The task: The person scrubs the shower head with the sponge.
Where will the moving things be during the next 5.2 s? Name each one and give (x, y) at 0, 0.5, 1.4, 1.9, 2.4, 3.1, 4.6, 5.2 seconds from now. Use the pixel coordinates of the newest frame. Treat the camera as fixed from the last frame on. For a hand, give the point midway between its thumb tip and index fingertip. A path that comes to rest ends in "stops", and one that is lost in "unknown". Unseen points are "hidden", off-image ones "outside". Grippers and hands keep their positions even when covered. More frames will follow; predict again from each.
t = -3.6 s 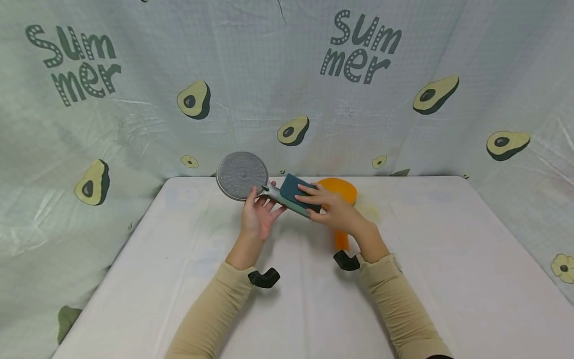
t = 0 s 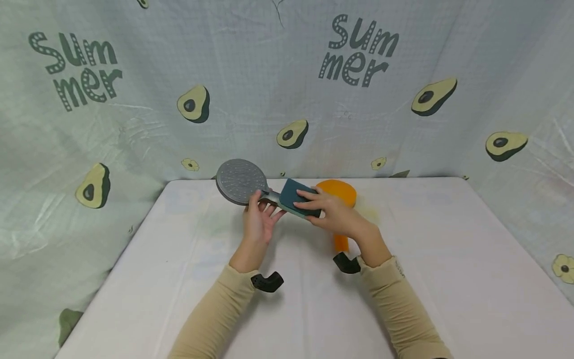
gray shower head: (257, 187) (254, 190) (257, 190) (249, 189) (239, 187) (245, 190) (252, 192) (254, 189)
blue-green sponge: (300, 198) (292, 200) (314, 201) (305, 195) (316, 190) (314, 189) (311, 195) (309, 199)
left hand: (258, 190) (257, 191) (259, 191) (252, 191) (243, 187) (247, 189) (255, 192) (258, 190)
right hand: (296, 212) (290, 215) (313, 207) (301, 209) (315, 203) (314, 201) (307, 208) (308, 210)

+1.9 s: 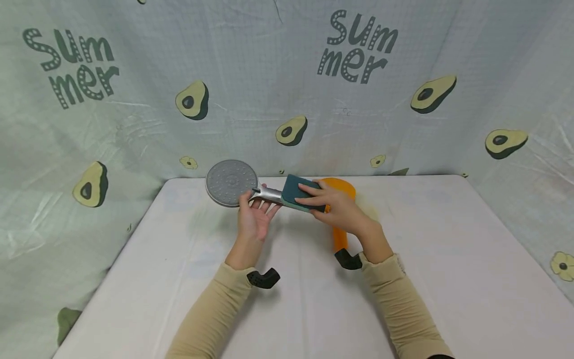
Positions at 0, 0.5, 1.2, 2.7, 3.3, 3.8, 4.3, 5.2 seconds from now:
gray shower head: (248, 187) (237, 185) (243, 189) (251, 190) (253, 187) (261, 189) (252, 185) (253, 181)
blue-green sponge: (303, 193) (315, 188) (313, 187) (309, 193) (308, 198) (304, 197) (314, 196) (313, 193)
left hand: (250, 189) (241, 185) (245, 187) (253, 190) (257, 188) (262, 189) (256, 187) (253, 185)
right hand: (300, 207) (313, 201) (313, 199) (305, 206) (307, 208) (303, 206) (313, 204) unknown

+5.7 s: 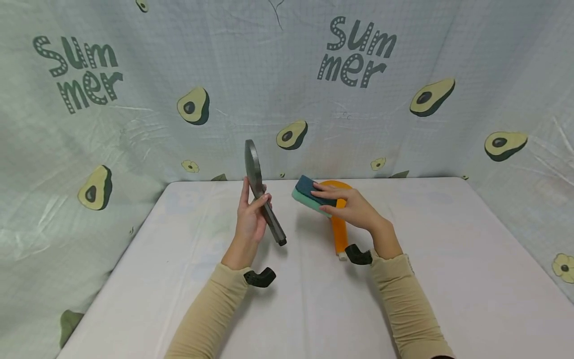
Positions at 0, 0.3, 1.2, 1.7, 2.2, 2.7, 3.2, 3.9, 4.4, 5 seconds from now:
gray shower head: (257, 182) (257, 181) (256, 182) (255, 184) (261, 186) (260, 188) (258, 189) (260, 186) (268, 187) (267, 187)
blue-green sponge: (313, 193) (313, 194) (310, 192) (307, 194) (307, 198) (290, 195) (289, 196) (303, 195) (311, 199) (305, 196)
right hand: (313, 202) (313, 203) (310, 203) (308, 206) (306, 202) (289, 211) (287, 212) (303, 207) (312, 198) (303, 200)

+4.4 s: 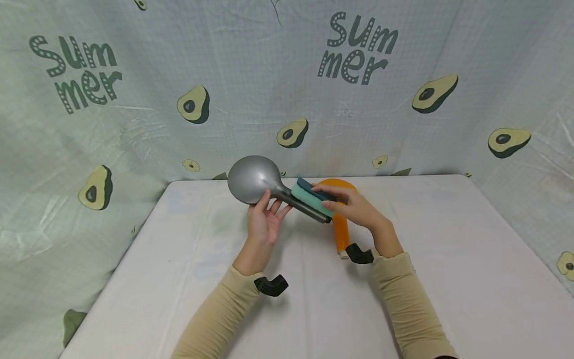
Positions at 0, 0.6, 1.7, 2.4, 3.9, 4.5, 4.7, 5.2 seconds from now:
gray shower head: (269, 185) (268, 186) (256, 178) (247, 175) (249, 184) (249, 184) (253, 184) (241, 176)
blue-green sponge: (312, 197) (306, 194) (300, 189) (304, 187) (290, 190) (287, 191) (284, 193) (300, 193)
left hand: (261, 187) (260, 189) (248, 181) (240, 177) (245, 185) (246, 186) (248, 187) (235, 178)
right hand: (313, 197) (304, 199) (299, 203) (302, 196) (286, 207) (283, 208) (283, 211) (298, 204)

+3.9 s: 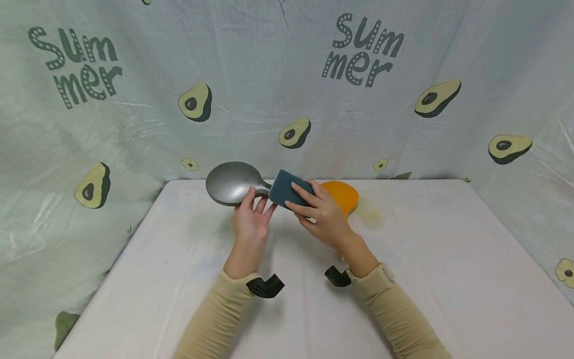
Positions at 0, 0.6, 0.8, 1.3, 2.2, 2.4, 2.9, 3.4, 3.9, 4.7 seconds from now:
blue-green sponge: (291, 191) (289, 193) (286, 195) (301, 195) (299, 189) (306, 190) (303, 188) (305, 189) (309, 184) (300, 189)
left hand: (246, 186) (247, 186) (249, 188) (236, 178) (249, 180) (247, 180) (242, 181) (235, 181) stops
right hand: (288, 209) (285, 210) (284, 213) (299, 206) (300, 202) (307, 203) (303, 203) (305, 203) (306, 200) (302, 207)

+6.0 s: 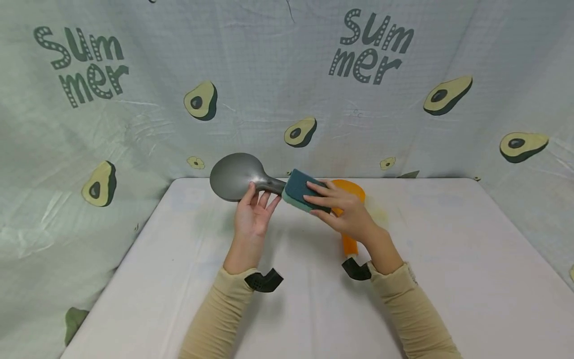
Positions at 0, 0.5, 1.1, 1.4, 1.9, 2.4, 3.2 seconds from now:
gray shower head: (255, 179) (271, 183) (265, 181) (258, 176) (249, 175) (248, 178) (242, 184)
blue-green sponge: (306, 192) (307, 192) (302, 191) (312, 189) (336, 172) (351, 167) (370, 166)
left hand: (249, 182) (265, 185) (256, 183) (247, 179) (240, 176) (239, 177) (242, 188)
right hand: (306, 206) (307, 201) (301, 207) (312, 203) (334, 186) (349, 179) (365, 173)

